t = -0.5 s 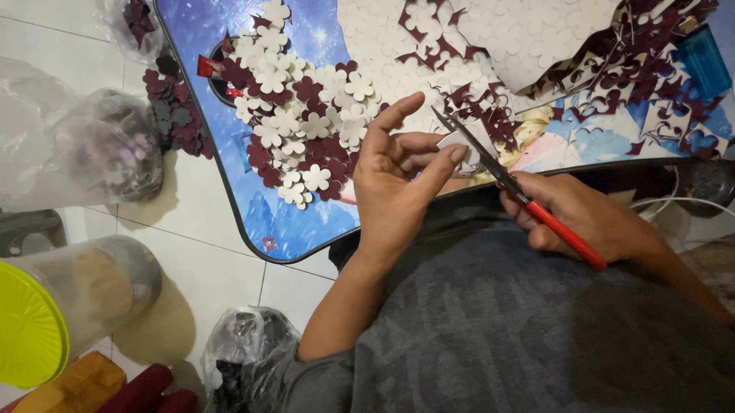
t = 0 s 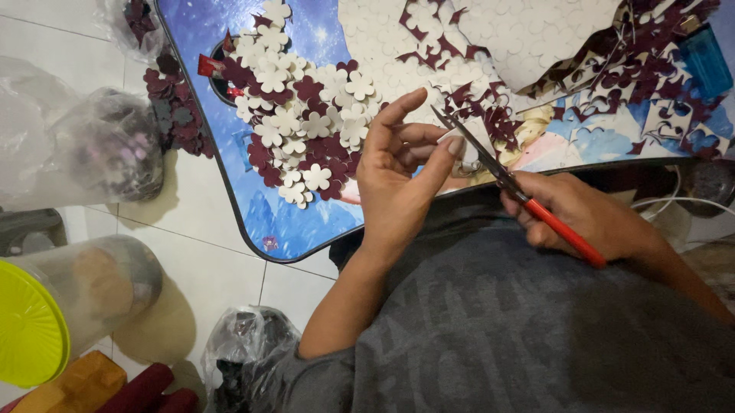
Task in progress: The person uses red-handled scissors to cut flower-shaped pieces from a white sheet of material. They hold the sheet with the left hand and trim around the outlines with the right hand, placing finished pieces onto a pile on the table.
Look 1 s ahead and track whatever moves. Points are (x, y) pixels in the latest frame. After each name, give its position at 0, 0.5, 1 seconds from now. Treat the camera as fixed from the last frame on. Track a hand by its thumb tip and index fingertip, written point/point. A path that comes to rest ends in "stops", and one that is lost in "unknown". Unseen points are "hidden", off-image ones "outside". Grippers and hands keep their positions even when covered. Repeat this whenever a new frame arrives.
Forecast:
red-handled scissors: (516, 192) (522, 185) (525, 179)
small white piece with flower outline: (466, 147) (485, 144) (500, 144)
left hand: (452, 146)/(422, 96) (477, 148)/(466, 117) (488, 153)/(479, 141)
right hand: (533, 237)/(511, 215) (547, 223)/(490, 200) (551, 225)/(491, 190)

